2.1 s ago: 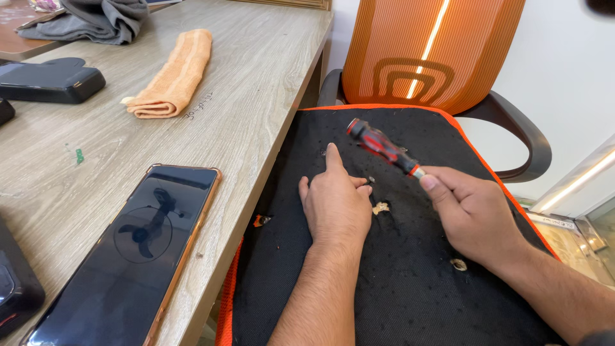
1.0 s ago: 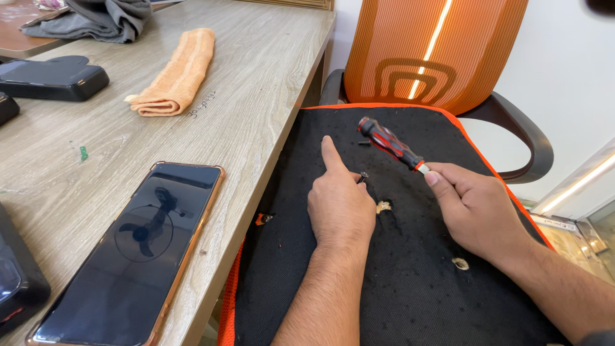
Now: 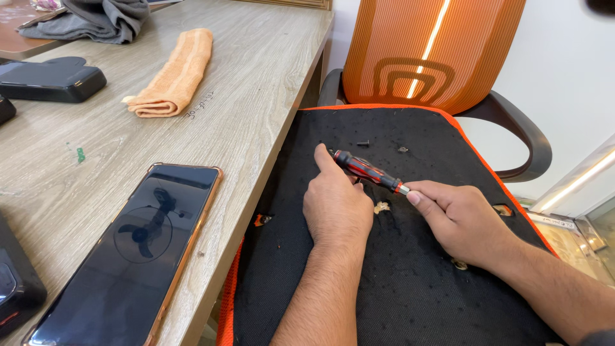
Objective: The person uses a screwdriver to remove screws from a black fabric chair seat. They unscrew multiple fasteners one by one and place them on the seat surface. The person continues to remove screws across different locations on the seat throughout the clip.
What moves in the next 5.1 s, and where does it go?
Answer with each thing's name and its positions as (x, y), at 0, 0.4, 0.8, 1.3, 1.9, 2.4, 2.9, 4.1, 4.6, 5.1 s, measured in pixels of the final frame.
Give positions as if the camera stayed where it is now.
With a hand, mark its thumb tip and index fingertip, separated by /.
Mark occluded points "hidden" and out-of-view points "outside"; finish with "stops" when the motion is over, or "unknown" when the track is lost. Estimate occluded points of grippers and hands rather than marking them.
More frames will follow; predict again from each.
red and black screwdriver: (386, 181) (390, 179) (390, 180) (399, 168) (383, 180) (391, 176) (390, 175) (393, 175) (396, 175) (404, 158)
small black screw: (360, 178) (359, 179) (359, 173) (359, 165) (359, 165) (359, 165) (355, 175) (360, 174) (361, 167) (362, 179)
left hand: (356, 187)/(320, 150) (357, 186)/(325, 154) (357, 187)/(321, 149) (358, 174)/(324, 134) (352, 188)/(311, 146) (357, 173)/(327, 137) (352, 185)/(318, 153) (357, 184)/(327, 150) (359, 176)/(329, 136) (356, 186)/(323, 146)
right hand: (415, 195)/(408, 188) (418, 196)/(407, 188) (415, 194)/(405, 186) (420, 183)/(414, 177) (409, 195)/(400, 187) (415, 189)/(408, 186) (415, 189)/(402, 181) (420, 191)/(410, 184) (420, 188)/(414, 183) (427, 178)/(417, 167)

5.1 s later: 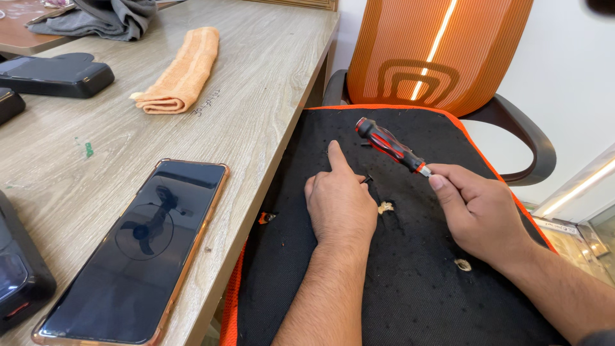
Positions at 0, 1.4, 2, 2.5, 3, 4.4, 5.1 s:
red and black screwdriver: (410, 160) (391, 180) (394, 178) (403, 172) (396, 177) (393, 176) (388, 190)
left hand: (361, 187)/(329, 146) (360, 184)/(330, 152) (362, 186)/(333, 153) (363, 187)/(335, 154) (362, 187)/(339, 159) (362, 185)/(335, 157) (352, 184)/(339, 160)
right hand: (434, 179)/(424, 169) (418, 196)/(413, 189) (422, 193)/(413, 187) (430, 188)/(420, 179) (422, 190)/(412, 181) (418, 189)/(409, 179) (404, 208)/(403, 190)

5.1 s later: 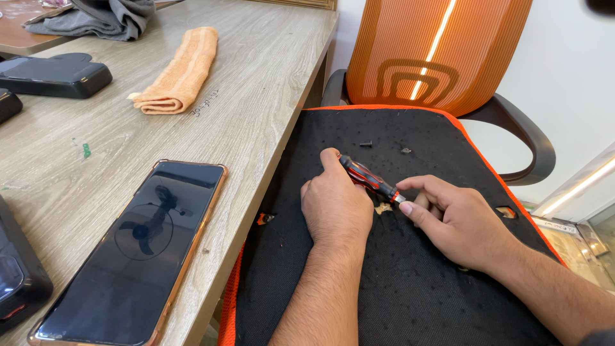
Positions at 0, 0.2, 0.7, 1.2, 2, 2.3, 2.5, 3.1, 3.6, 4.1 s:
red and black screwdriver: (385, 189) (386, 192) (430, 159) (499, 155) (471, 172) (475, 173) (474, 172) (480, 164) (494, 164) (492, 173)
small black screw: (360, 177) (361, 177) (362, 177) (388, 194) (396, 188) (408, 208) (403, 208) (409, 209) (405, 204) (402, 204)
left hand: (350, 184)/(336, 160) (352, 185)/(339, 161) (358, 184)/(345, 164) (381, 195)/(384, 191) (390, 187)/(395, 184) (399, 207)/(404, 206) (401, 210)/(407, 208) (417, 219)/(419, 206) (414, 212)/(409, 209) (412, 206)/(410, 204)
right hand: (402, 207)/(401, 189) (393, 216)/(398, 186) (436, 179)/(432, 167) (480, 157)/(484, 143) (481, 160)/(458, 159) (490, 158)/(465, 156) (489, 158)/(464, 156) (497, 151)/(476, 144) (514, 151)/(495, 144) (500, 157)/(482, 146)

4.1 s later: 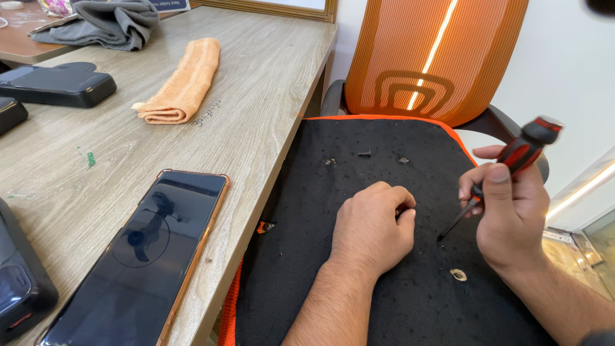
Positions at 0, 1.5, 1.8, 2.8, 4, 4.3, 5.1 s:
red and black screwdriver: (490, 181) (491, 162) (487, 162) (475, 156) (475, 159) (476, 162) (462, 153)
small black screw: (401, 210) (421, 219) (417, 224) (424, 217) (423, 216) stops
left hand: (411, 212)/(409, 210) (425, 225)/(426, 218) (425, 229)/(426, 220) (433, 224)/(430, 209) (430, 225)/(427, 211) stops
right hand: (498, 165)/(480, 153) (484, 170)/(471, 162) (477, 172)/(466, 159) (454, 176)/(456, 144) (449, 184)/(442, 179) (445, 183)/(447, 181) (438, 183)/(428, 179)

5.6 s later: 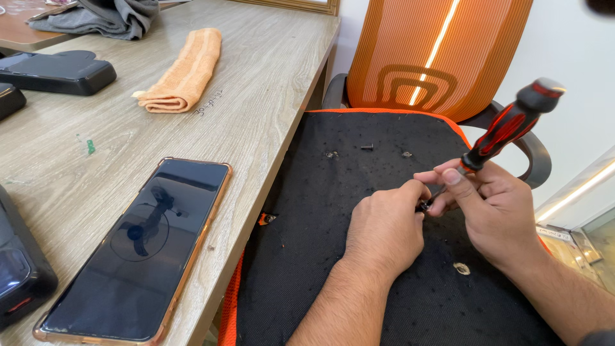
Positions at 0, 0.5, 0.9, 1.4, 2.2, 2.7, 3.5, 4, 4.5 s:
red and black screwdriver: (478, 156) (489, 156) (486, 158) (483, 159) (471, 158) (473, 161) (479, 162) (482, 158) (491, 161)
right hand: (453, 172)/(440, 173) (457, 172)/(446, 175) (454, 174)/(442, 180) (456, 177)/(444, 174) (446, 186)/(442, 178) (447, 186)/(440, 182) (449, 180)/(447, 182) (449, 178)/(438, 181) (459, 178)/(438, 182)

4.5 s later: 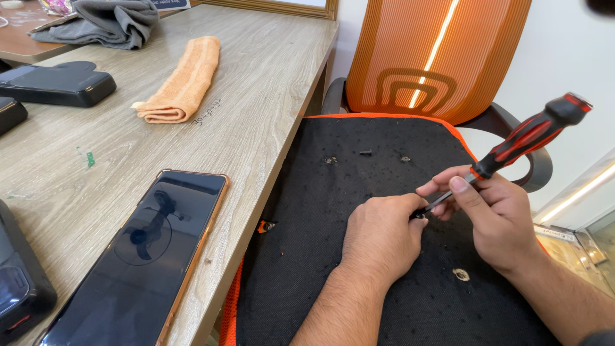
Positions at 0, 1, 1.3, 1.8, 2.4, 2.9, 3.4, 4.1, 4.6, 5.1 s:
red and black screwdriver: (490, 163) (480, 161) (475, 159) (473, 158) (470, 160) (475, 159) (477, 162) (469, 161) (475, 155) (475, 154)
right hand: (458, 181)/(438, 185) (450, 183)/(433, 183) (444, 183)/(436, 186) (444, 190)/(432, 176) (440, 187)/(433, 180) (447, 184)/(436, 179) (444, 180)/(438, 182) (441, 184)/(436, 180) (442, 178)/(434, 179) (442, 184)/(430, 173)

